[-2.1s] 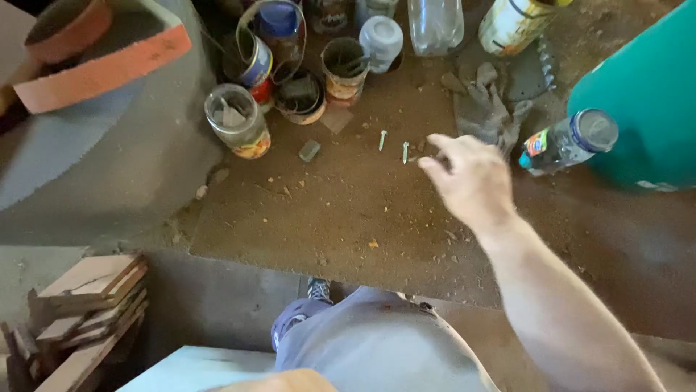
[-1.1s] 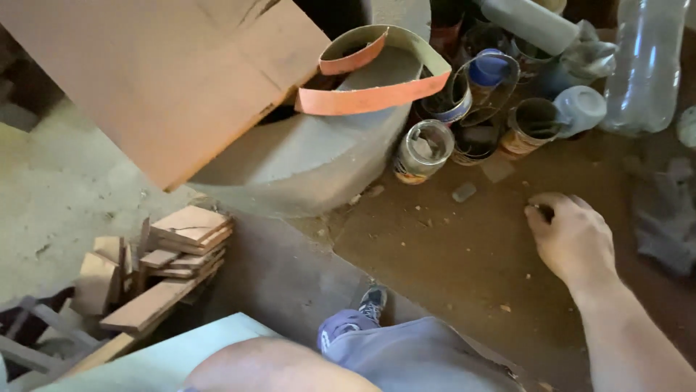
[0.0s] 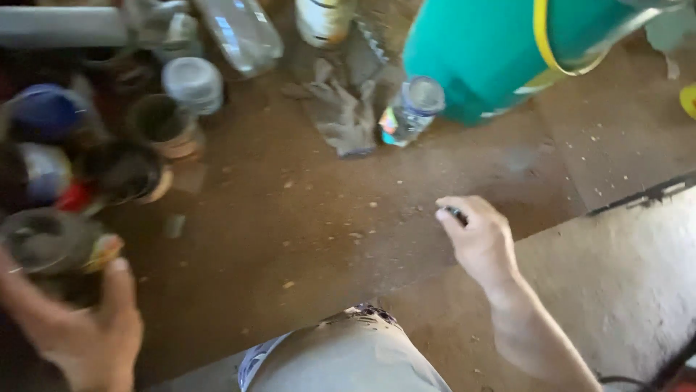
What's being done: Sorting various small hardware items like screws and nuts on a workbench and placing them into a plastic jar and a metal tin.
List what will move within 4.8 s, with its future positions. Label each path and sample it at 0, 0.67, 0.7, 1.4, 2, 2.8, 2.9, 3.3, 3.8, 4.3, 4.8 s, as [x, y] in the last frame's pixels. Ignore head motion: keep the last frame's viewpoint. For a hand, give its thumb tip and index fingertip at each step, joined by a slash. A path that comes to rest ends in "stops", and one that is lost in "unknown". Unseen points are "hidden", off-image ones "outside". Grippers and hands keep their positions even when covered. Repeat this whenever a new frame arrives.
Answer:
open glass jar with fruit label: [60, 253] [222, 272] [243, 275] [339, 260] [344, 254] [311, 243] [297, 242] [275, 261] [277, 253] [280, 259] [272, 253]
pair of short silver bolts: [454, 213] [502, 182] [501, 184] [491, 186] stops
left hand: [115, 257]/[14, 258] [270, 261]/[223, 237] [296, 266]/[250, 237] [364, 264]/[332, 232] [362, 266]/[337, 229] [316, 253]/[276, 222] [303, 254]/[262, 222] [226, 253]/[229, 239] [232, 250]/[230, 234] [241, 261]/[235, 237] [226, 256]/[227, 237]
right hand: [443, 214]/[439, 205] [507, 188]/[504, 166] [508, 188]/[503, 167] [508, 186]/[503, 173] [509, 188]/[509, 176] [517, 185]/[516, 174] [516, 187]/[516, 176] [362, 245]/[356, 233] [316, 253]/[303, 239] [301, 258]/[289, 243] [311, 238]/[308, 236]

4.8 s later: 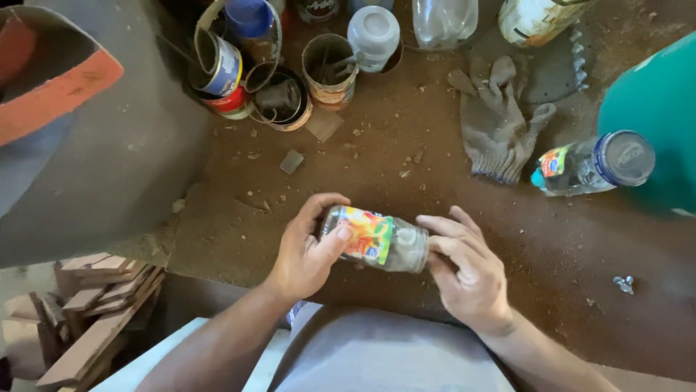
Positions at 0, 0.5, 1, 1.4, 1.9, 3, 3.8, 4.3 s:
open glass jar with fruit label: [375, 240] [388, 247] [368, 225] [354, 229] [314, 216] [355, 218] [312, 258] [310, 266]
long silver bolt: hidden hidden hidden hidden [372, 229] [415, 235] stops
left hand: [346, 228]/[347, 207] [380, 265]/[360, 216] [341, 233]/[334, 194] [334, 240]/[314, 197] [280, 212]/[273, 186] [317, 207]/[316, 175] [267, 210]/[316, 212] [264, 216]/[320, 214]
right hand: [425, 248]/[425, 245] [478, 257]/[483, 240] [463, 261]/[474, 236] [450, 263]/[461, 236] [449, 264]/[461, 237] [446, 266]/[466, 233] [450, 261]/[452, 237] [416, 216]/[427, 186]

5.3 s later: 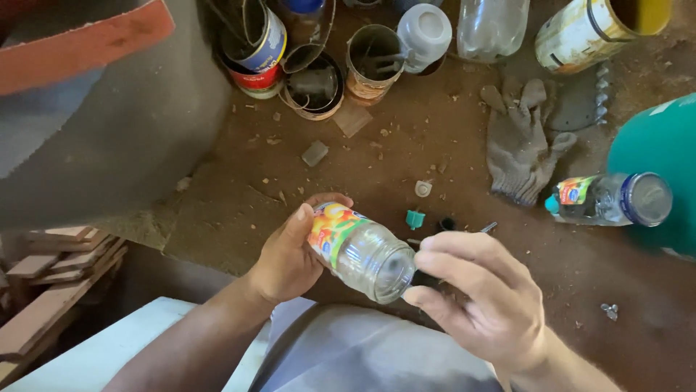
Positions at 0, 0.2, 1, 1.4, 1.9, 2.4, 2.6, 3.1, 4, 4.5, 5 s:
open glass jar with fruit label: [361, 252] [349, 246] [356, 243] [353, 244] [352, 242] [358, 240] [362, 239] [352, 235] [356, 239] [366, 245] [349, 234]
teal plastic cap: [414, 219] [414, 219] [414, 219] [430, 207] [432, 205] [470, 228] hidden hidden hidden hidden hidden
rounded white plastic piece: [423, 188] [423, 188] [423, 188] [421, 190] [418, 192] [449, 215] [411, 254] hidden hidden hidden hidden
black and white switch block: [415, 266] [415, 266] [415, 266] [415, 266] [415, 266] [415, 266] hidden hidden [440, 257] [427, 273] hidden
left hand: [305, 204]/[347, 207] [296, 199]/[341, 205] [300, 199]/[346, 204] [295, 199]/[346, 199] [296, 200]/[346, 199] [302, 200]/[347, 202] [306, 203]/[350, 205] [299, 196]/[345, 210] [305, 201]/[352, 206] [319, 206]/[362, 213] [302, 196]/[352, 213]
right hand: [418, 288]/[433, 258] [438, 246]/[450, 211] [427, 232]/[442, 192] [417, 207]/[422, 186] [423, 203]/[427, 193] [455, 218]/[454, 220] [422, 257]/[418, 257] [421, 277]/[402, 272] [469, 269]/[465, 238] [461, 289]/[443, 261] [474, 301]/[465, 275]

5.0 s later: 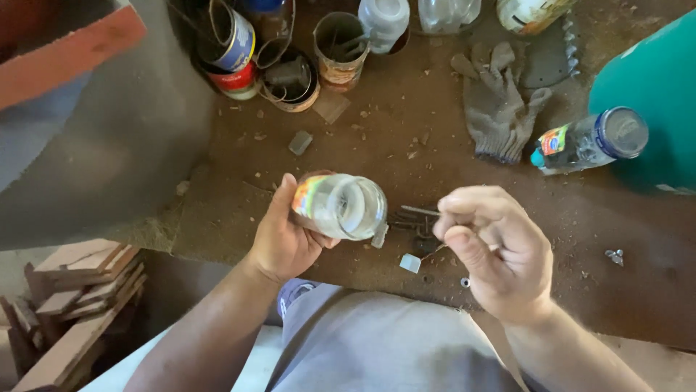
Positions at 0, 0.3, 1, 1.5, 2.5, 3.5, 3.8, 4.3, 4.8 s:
open glass jar with fruit label: [338, 206] [338, 210] [338, 218] [343, 218] [340, 219] [599, 284] [598, 290] [596, 292] [589, 300]
small whitish plastic bag: [457, 234] [457, 234] [457, 234] [457, 234] [457, 234] [488, 233] [490, 224] [657, 328] [590, 308]
left hand: [289, 177]/[338, 186] [289, 174]/[338, 186] [289, 179]/[336, 188] [290, 181]/[336, 182] [295, 179]/[344, 193] [485, 247]/[493, 222] [496, 234]/[493, 225] [663, 332]/[668, 310] [595, 333]/[588, 303]
right hand: [450, 235]/[442, 216] [402, 271]/[402, 252] [399, 235]/[405, 211] [381, 245]/[394, 236] [490, 253]/[510, 211] [559, 298]/[619, 263] [557, 304]/[612, 263] [584, 304]/[611, 270] [558, 314]/[603, 270]

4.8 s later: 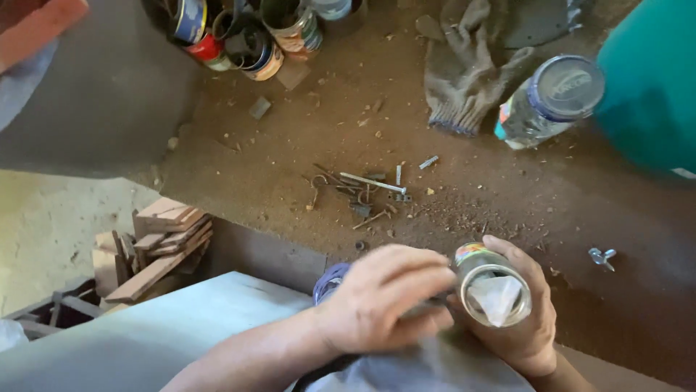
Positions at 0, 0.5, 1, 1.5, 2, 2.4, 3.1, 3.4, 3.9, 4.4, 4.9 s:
long silver bolt: [373, 183] [380, 183] [376, 227] [506, 311] [502, 329] hidden hidden hidden hidden hidden hidden
small dark clip: [361, 209] [361, 209] [361, 209] [361, 209] [361, 209] [361, 209] [361, 209] [371, 219] [391, 240] hidden hidden
left hand: [445, 309]/[446, 276] [351, 183]/[354, 177] [392, 270]/[407, 257] [537, 322]/[551, 314] [536, 364]/[555, 333] [516, 322]/[532, 301] [386, 251]/[382, 234] [366, 218]/[363, 208] [376, 242]/[388, 242] [484, 348]/[492, 326] [363, 260]/[362, 244]
right hand: [454, 296]/[511, 254] [449, 300]/[513, 256] [454, 300]/[506, 247] [473, 294]/[505, 251] [465, 301]/[510, 253] [463, 300]/[509, 252] [454, 301]/[512, 258] [452, 298]/[507, 254] [451, 301]/[512, 258] [478, 270]/[492, 259] [449, 299]/[510, 258]

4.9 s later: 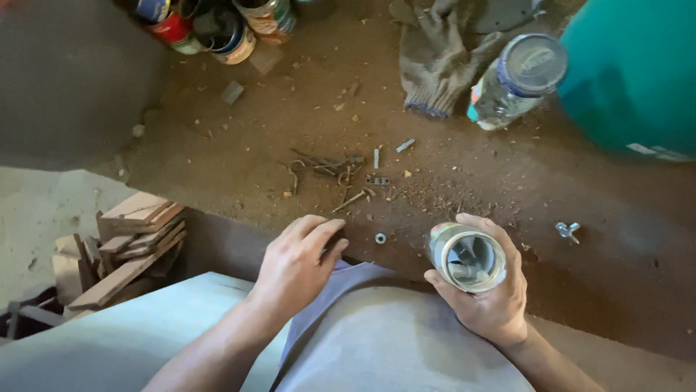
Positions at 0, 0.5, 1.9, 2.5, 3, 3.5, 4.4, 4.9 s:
open glass jar with fruit label: [465, 256] [468, 257] [452, 259] [452, 250] [459, 242] [444, 234] [453, 237] [461, 240]
dark threaded screw: hidden hidden hidden hidden hidden [308, 157] [261, 164] [232, 160]
left hand: [343, 241]/[343, 225] [349, 242]/[345, 242] [439, 312]/[441, 295] unknown
right hand: [429, 274]/[485, 228] [431, 276]/[484, 229] [433, 250]/[459, 232] [416, 263]/[472, 220] [420, 246]/[456, 222] [403, 234]/[432, 217] [413, 235]/[436, 222] [422, 240]/[453, 226]

